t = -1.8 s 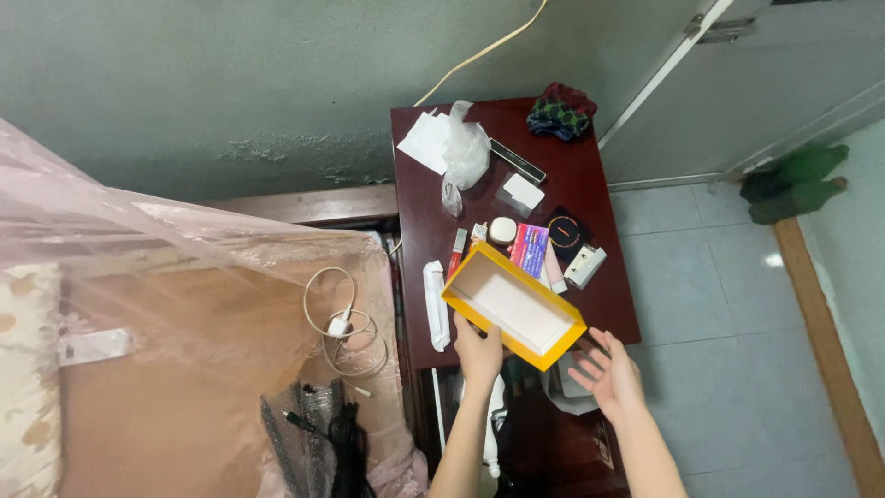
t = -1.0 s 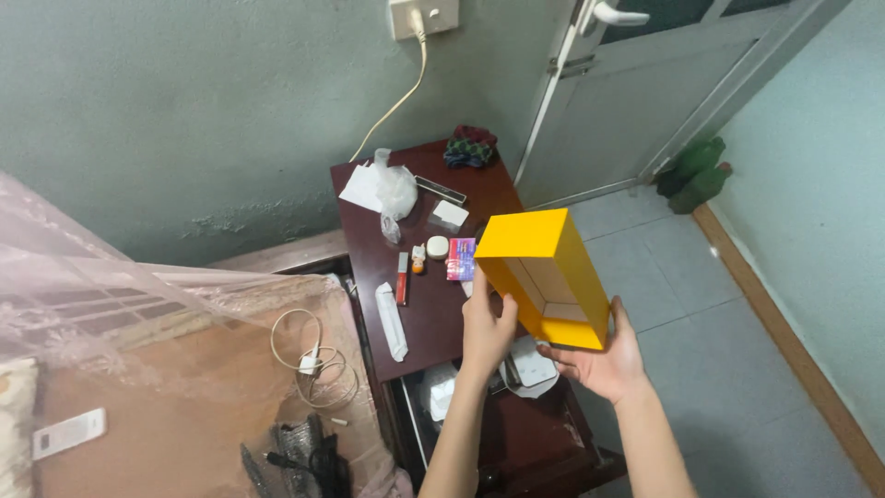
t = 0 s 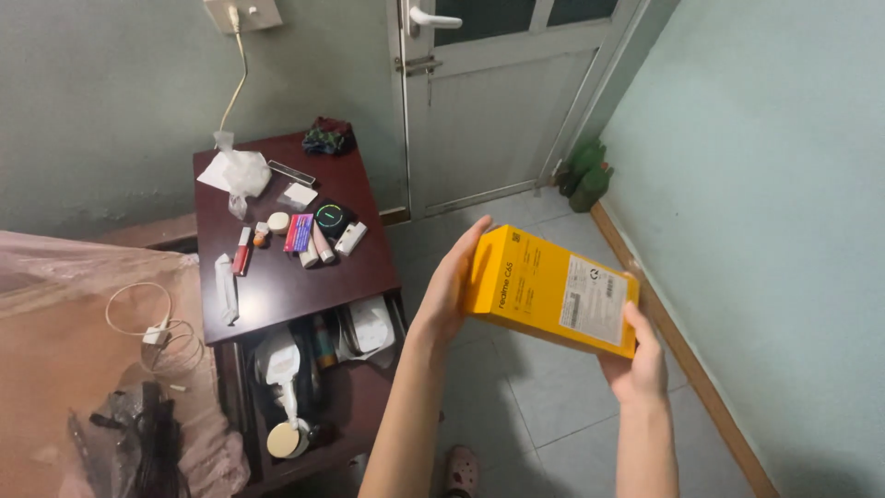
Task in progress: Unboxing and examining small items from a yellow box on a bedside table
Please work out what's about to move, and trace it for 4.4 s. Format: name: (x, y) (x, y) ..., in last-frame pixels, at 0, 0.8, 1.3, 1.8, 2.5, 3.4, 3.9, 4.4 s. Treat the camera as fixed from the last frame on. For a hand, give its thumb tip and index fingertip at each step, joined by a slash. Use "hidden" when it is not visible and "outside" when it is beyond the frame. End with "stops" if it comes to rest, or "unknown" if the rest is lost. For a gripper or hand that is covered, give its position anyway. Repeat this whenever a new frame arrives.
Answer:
yellow cardboard phone box: (550, 290) (549, 266) (539, 253) (540, 255) (571, 226) (561, 228) (542, 278) (549, 261)
left hand: (476, 232)/(491, 220) (506, 259)/(479, 216) (491, 242)/(471, 203) (483, 243)/(476, 206) (454, 187)/(483, 182) (435, 186)/(465, 177) (448, 205)/(470, 190) (428, 217)/(439, 186)
right hand: (626, 295)/(623, 280) (620, 272)/(623, 251) (611, 261)/(616, 243) (617, 271)/(604, 259) (643, 247)/(607, 247) (641, 233)/(621, 239) (620, 273)/(598, 282) (641, 266)/(599, 281)

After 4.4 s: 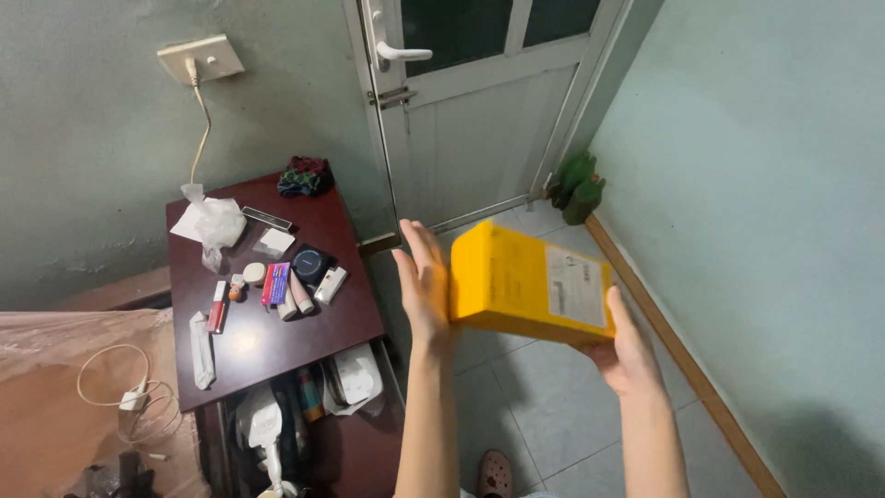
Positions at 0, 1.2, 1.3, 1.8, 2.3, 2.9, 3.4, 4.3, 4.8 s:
yellow cardboard phone box: (530, 284) (735, 319) (743, 339) (569, 274) (582, 267) (575, 272) (591, 293) (597, 301) (551, 224)
left hand: (396, 253)/(409, 219) (420, 250)/(437, 213) (417, 248)/(436, 211) (429, 252)/(442, 215) (428, 262)/(402, 217) (467, 270)/(429, 188) (472, 277)/(451, 202) (562, 318)/(511, 269) (463, 277)/(506, 264)
right hand: (619, 285)/(582, 301) (678, 283)/(628, 274) (664, 291)/(628, 274) (659, 287)/(632, 279) (676, 286)/(647, 272) (673, 286)/(639, 277) (694, 288)/(665, 283) (706, 278)/(690, 266) (750, 304)/(707, 275)

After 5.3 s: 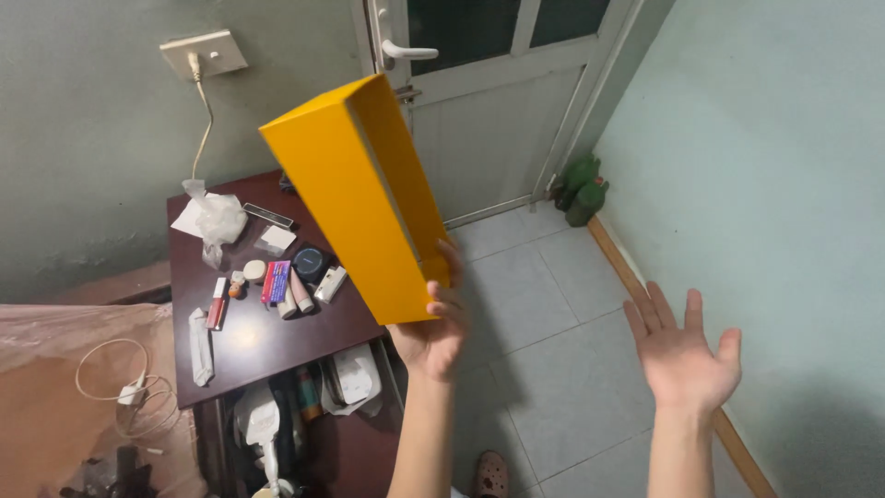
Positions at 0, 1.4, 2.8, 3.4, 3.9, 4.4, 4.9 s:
yellow cardboard phone box: (368, 205) (578, 286) (573, 284) (584, 318) (756, 287) (592, 312) (699, 320)
left hand: (385, 290)/(432, 237) (560, 320)/(515, 253) (550, 311)/(474, 238) (508, 295)/(480, 264) (421, 276)/(451, 253) (433, 279)/(463, 257) (448, 281)/(464, 263)
right hand: (738, 327)/(698, 288) (604, 309)/(655, 269) (588, 332)/(624, 269) (668, 335)/(639, 323) (684, 339)/(650, 299) (670, 326)/(642, 323) (642, 333)/(602, 319)

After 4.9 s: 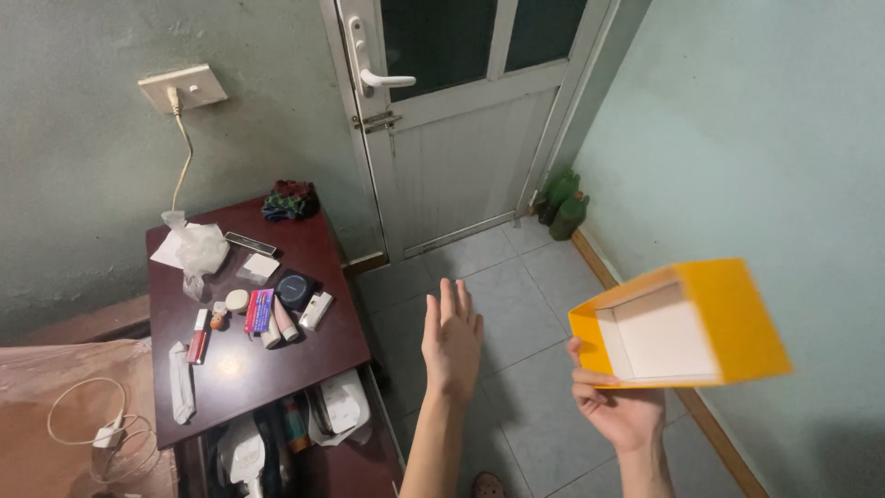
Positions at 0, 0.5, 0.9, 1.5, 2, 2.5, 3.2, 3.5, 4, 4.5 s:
yellow cardboard phone box: (675, 328) (570, 334) (584, 326) (589, 335) (577, 328) (572, 349) (574, 364) (568, 370) (503, 374) (356, 354)
left hand: (430, 300)/(446, 280) (487, 296)/(477, 267) (515, 301)/(484, 247) (525, 351)/(494, 295) (523, 352)/(491, 293) (524, 354)/(480, 299) (488, 357)/(463, 350) (482, 353)/(461, 358) (431, 405)/(408, 345) (295, 394)/(271, 345)
right hand: (622, 343)/(584, 330) (643, 337)/(615, 331) (671, 340)/(637, 330) (687, 334)/(647, 314) (697, 343)/(649, 313) (658, 338)/(617, 326) (676, 327)/(619, 326) (686, 324)/(623, 312) (616, 328)/(582, 304) (587, 428)/(578, 403)

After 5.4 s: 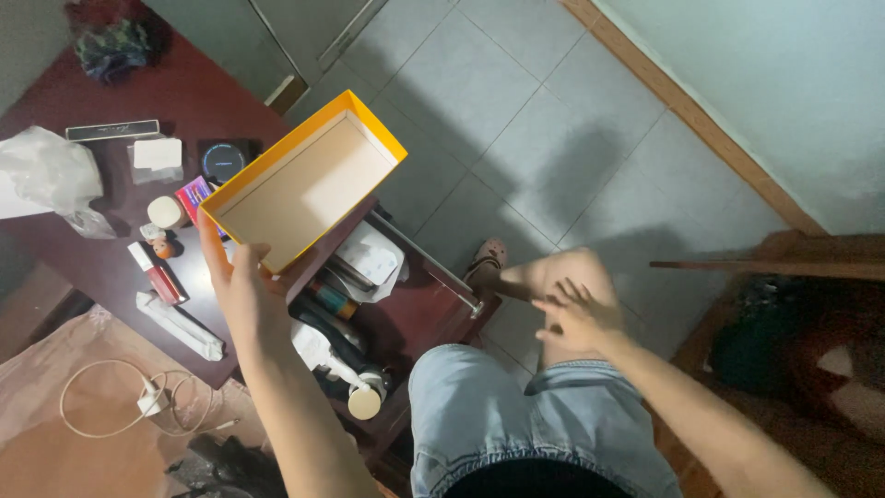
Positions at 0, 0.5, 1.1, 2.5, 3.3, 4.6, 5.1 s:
yellow cardboard phone box: (303, 184) (302, 202) (301, 206) (334, 243) (325, 268) (297, 270) (297, 270)
red and blue packet: (195, 198) (195, 198) (195, 198) (195, 198) (195, 198) (195, 198) (219, 205)
left hand: (263, 248)/(196, 209) (255, 260)/(195, 213) (255, 264)/(194, 223) (288, 318)/(234, 300) (276, 396)/(274, 388) (245, 372)/(255, 359) (265, 329)/(276, 312)
right hand: (537, 336)/(536, 305) (528, 365)/(532, 372) (584, 261)/(583, 277) (495, 146)/(476, 153) (367, 265)/(385, 243) (291, 209)/(294, 198) (264, 201)/(277, 188)

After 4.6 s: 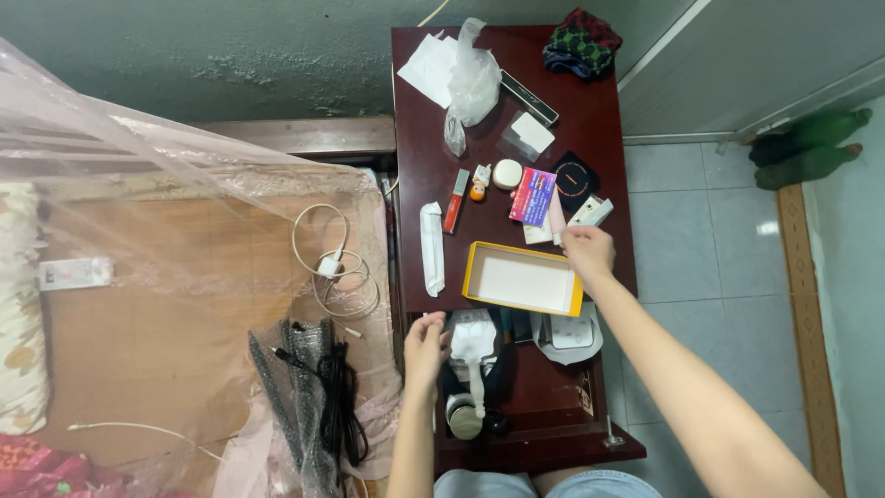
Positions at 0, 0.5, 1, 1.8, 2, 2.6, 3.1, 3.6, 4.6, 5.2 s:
yellow cardboard phone box: (523, 279) (523, 279) (512, 282) (515, 259) (518, 260) (521, 262) (520, 262) (523, 262) (521, 243) (521, 243)
red and blue packet: (532, 196) (526, 192) (555, 194) (509, 253) (508, 249) (502, 241) (500, 248) (501, 243) (498, 223) (498, 223)
left hand: (440, 322)/(443, 315) (490, 309)/(491, 297) (480, 295)/(478, 288) (477, 263)/(454, 244) (476, 266)/(455, 247) (481, 272)/(459, 248) (478, 272)/(458, 248) (481, 273)/(460, 249) (458, 232)/(453, 216) (459, 221)/(458, 207)
right hand: (563, 238)/(567, 232) (527, 207)/(544, 207) (554, 215)/(556, 217) (510, 271)/(515, 266) (519, 270)/(523, 264) (514, 258)/(529, 252) (507, 259)/(523, 266) (499, 260)/(513, 259) (533, 157)/(522, 123) (541, 114)/(533, 108)

